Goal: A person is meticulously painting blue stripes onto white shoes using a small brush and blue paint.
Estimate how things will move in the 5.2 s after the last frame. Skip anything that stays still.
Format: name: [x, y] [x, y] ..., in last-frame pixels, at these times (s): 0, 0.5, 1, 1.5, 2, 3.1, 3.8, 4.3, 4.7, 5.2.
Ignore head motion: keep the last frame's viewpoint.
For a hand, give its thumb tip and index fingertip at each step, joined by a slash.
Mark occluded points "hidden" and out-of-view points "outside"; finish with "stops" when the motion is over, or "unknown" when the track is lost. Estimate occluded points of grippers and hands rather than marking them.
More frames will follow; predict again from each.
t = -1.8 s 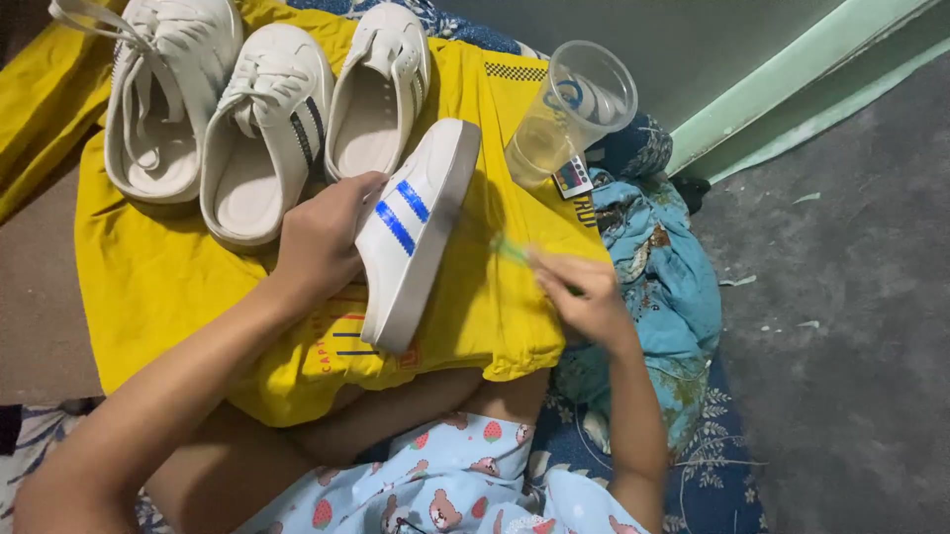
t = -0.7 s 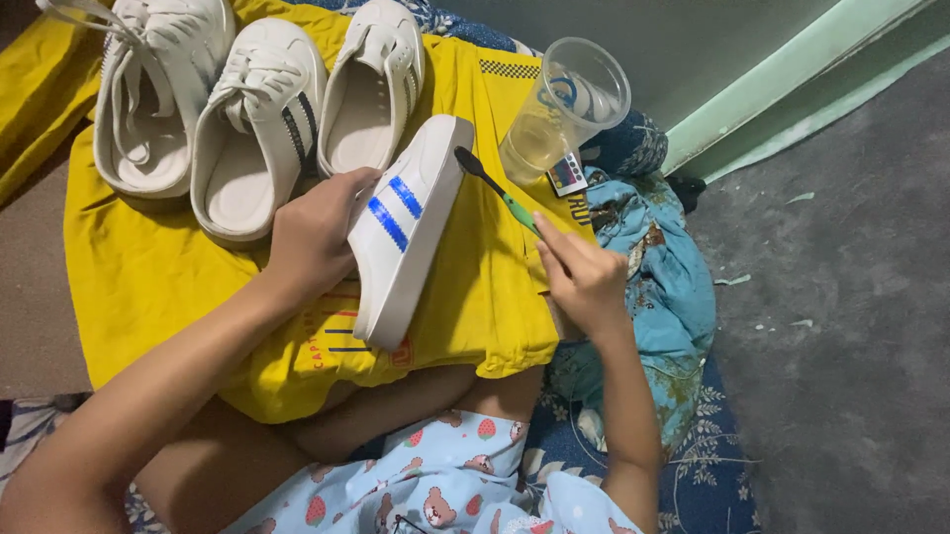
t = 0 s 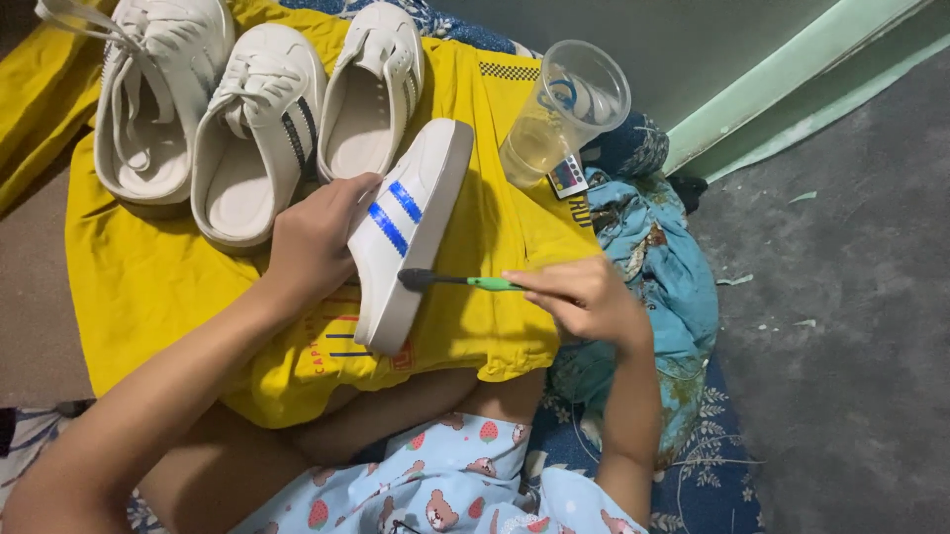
green and black toothbrush: [496, 283] [733, 35] [665, 109] [574, 93] [625, 98] [641, 88] [672, 78] [685, 72] [671, 71] [659, 50]
right hand: [517, 285]/[499, 274] [724, 104]/[723, 88] [670, 107]/[653, 105] [566, 87]/[585, 97] [626, 92]/[618, 78] [643, 77]/[635, 80] [684, 59]/[669, 71] [700, 48]/[682, 58] [710, 67]/[679, 77] [687, 39]/[672, 38]

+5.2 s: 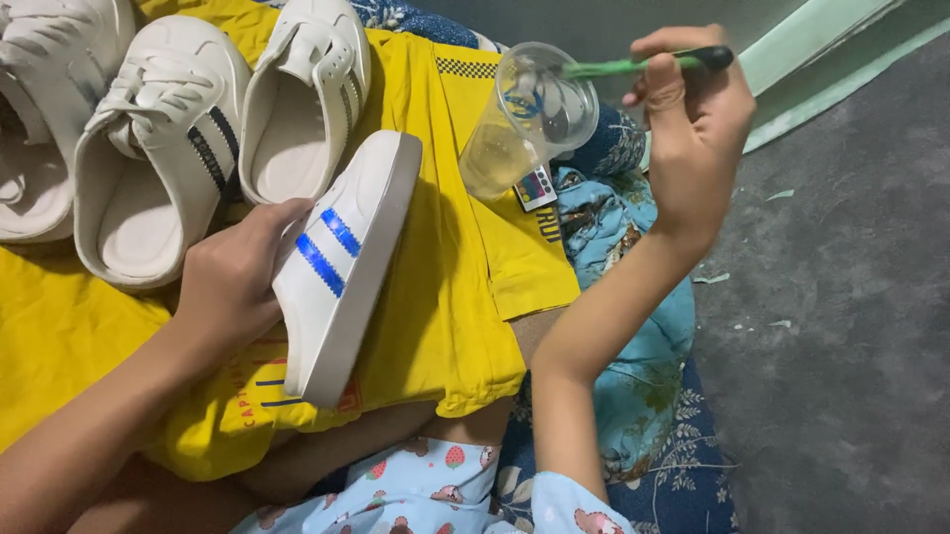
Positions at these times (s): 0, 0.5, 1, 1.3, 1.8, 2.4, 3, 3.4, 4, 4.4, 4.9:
green and black toothbrush: [623, 67] [634, 104] [483, 263] [429, 329] [441, 348] [450, 323] [464, 278] [444, 316] [437, 323] [457, 291] [438, 325]
left hand: [314, 258]/[304, 207] [314, 257]/[304, 208] [319, 249]/[308, 201] [319, 255]/[307, 201] [326, 256]/[309, 202] [325, 258]/[306, 206] [325, 256]/[311, 204] [327, 254]/[314, 203] [308, 232]/[315, 203] [299, 230]/[306, 203] [308, 242]/[307, 204]
right hand: [654, 58]/[639, 52] [676, 78]/[647, 90] [503, 325]/[506, 291] [480, 377]/[459, 373] [458, 378]/[453, 343] [471, 326]/[452, 312] [478, 311]/[469, 300] [466, 327]/[450, 310] [466, 318]/[449, 304] [485, 302]/[468, 282] [464, 332]/[447, 317]

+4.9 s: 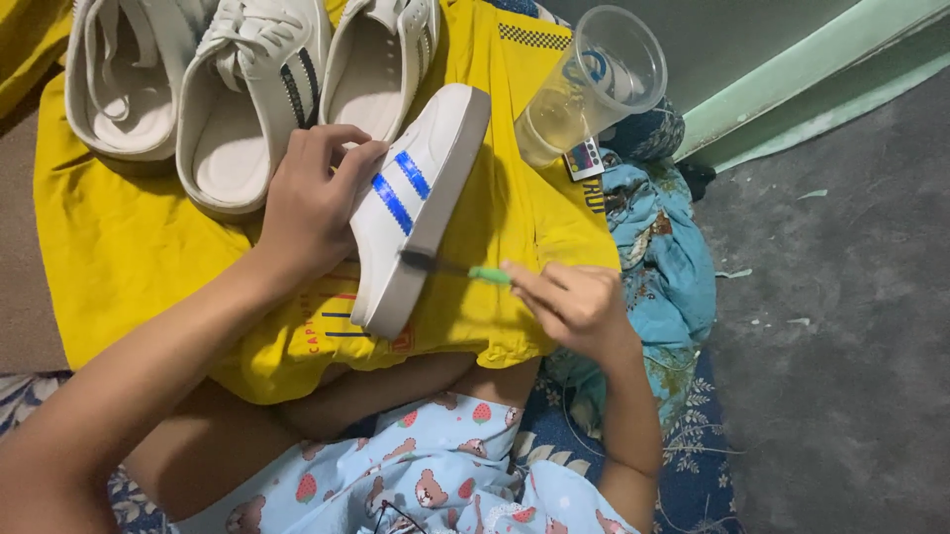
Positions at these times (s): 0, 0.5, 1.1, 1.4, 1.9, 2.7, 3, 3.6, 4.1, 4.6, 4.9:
green and black toothbrush: [493, 274] [514, 239] [507, 252] [500, 263] [510, 243] [504, 244] [509, 240] [500, 255] [502, 245] [499, 247] [502, 258]
left hand: [374, 187]/[384, 147] [374, 182]/[385, 145] [370, 167]/[383, 145] [369, 174]/[383, 145] [368, 171]/[381, 144] [372, 171]/[381, 146] [375, 178]/[383, 148] [380, 184]/[385, 146] [378, 184]/[382, 148] [366, 173]/[383, 147] [356, 165]/[385, 146]
right hand: [517, 283]/[502, 268] [534, 254]/[522, 233] [532, 263]/[520, 246] [524, 272]/[513, 258] [532, 255]/[522, 235] [522, 253]/[513, 237] [529, 250]/[520, 232] [520, 258]/[512, 244] [525, 250]/[513, 234] [525, 254]/[512, 239] [522, 267]/[514, 250]

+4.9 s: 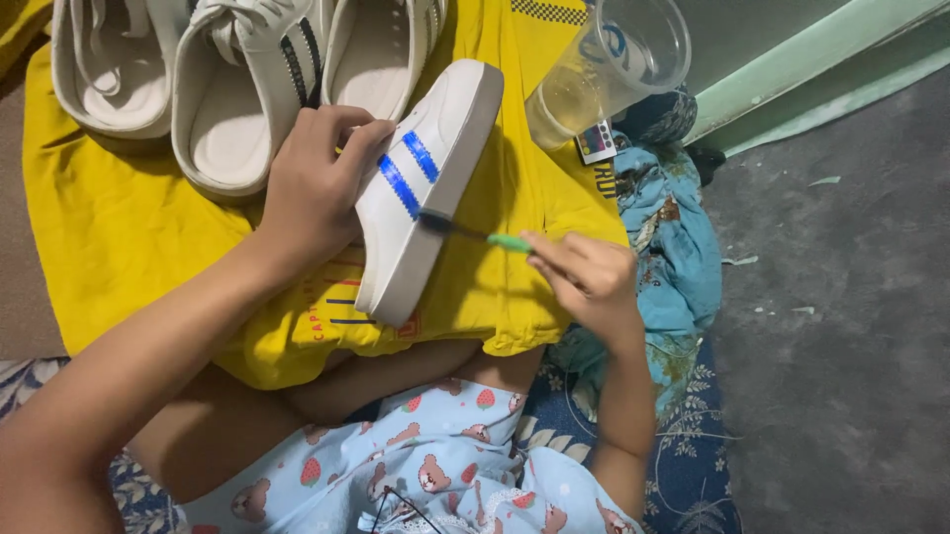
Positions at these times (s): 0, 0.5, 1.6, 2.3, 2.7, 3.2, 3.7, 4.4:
green and black toothbrush: [512, 243] [511, 231] [520, 219] [519, 215] [508, 240] [529, 210] [508, 232] [529, 215]
left hand: [362, 143]/[392, 123] [372, 151]/[393, 126] [376, 145]/[392, 125] [380, 156]/[392, 128] [381, 168]/[392, 128] [381, 173]/[393, 125] [379, 164]/[393, 123] [363, 153]/[392, 135]
right hand: [533, 253]/[525, 234] [531, 242]/[523, 224] [539, 230]/[531, 212] [530, 233]/[524, 215] [523, 249]/[516, 231] [541, 225]/[538, 203] [522, 242]/[515, 224] [539, 231]/[536, 210]

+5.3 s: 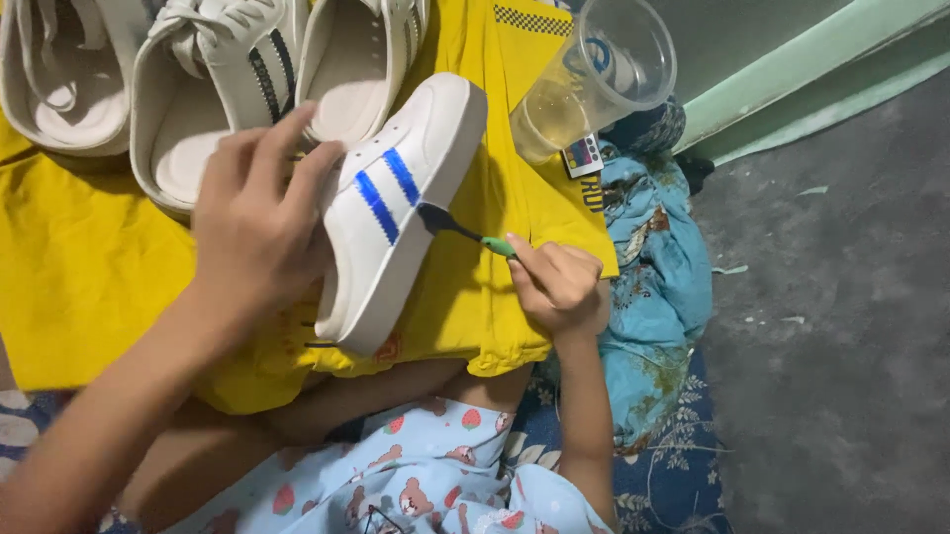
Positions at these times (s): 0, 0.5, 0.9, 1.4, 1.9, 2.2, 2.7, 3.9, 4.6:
green and black toothbrush: [497, 246] [500, 240] [502, 239] [502, 242] [501, 245] [518, 233] outside [662, 53] [623, 63]
right hand: [511, 258]/[507, 237] [515, 254]/[510, 234] [516, 257]/[513, 238] [516, 272]/[511, 254] [514, 265]/[509, 242] [543, 246]/[541, 220] [796, 82]/[781, 52] [676, 50]/[667, 49] [632, 48]/[642, 57]

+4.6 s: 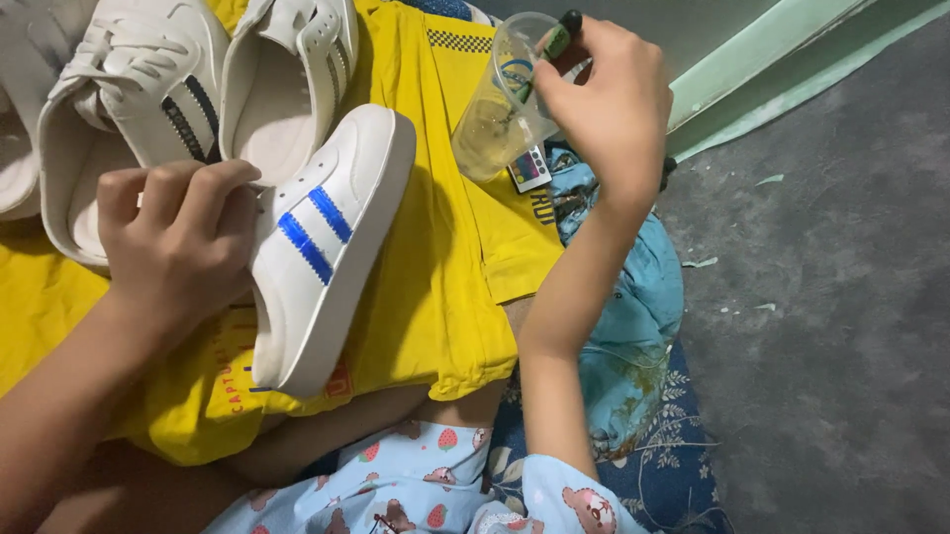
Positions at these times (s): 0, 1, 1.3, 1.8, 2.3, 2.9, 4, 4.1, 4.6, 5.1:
green and black toothbrush: [536, 74] [517, 84] [518, 80] [513, 74] [516, 76] [528, 74] [575, 68] [581, 70] [601, 70] [589, 147]
right hand: [541, 59]/[554, 67] [526, 45]/[543, 69] [526, 52]/[542, 64] [528, 47]/[549, 69] [530, 48]/[551, 66] [553, 42]/[567, 62] [599, 51]/[596, 48] [608, 56]/[601, 51] [627, 71]/[623, 57] [601, 155]/[592, 133]

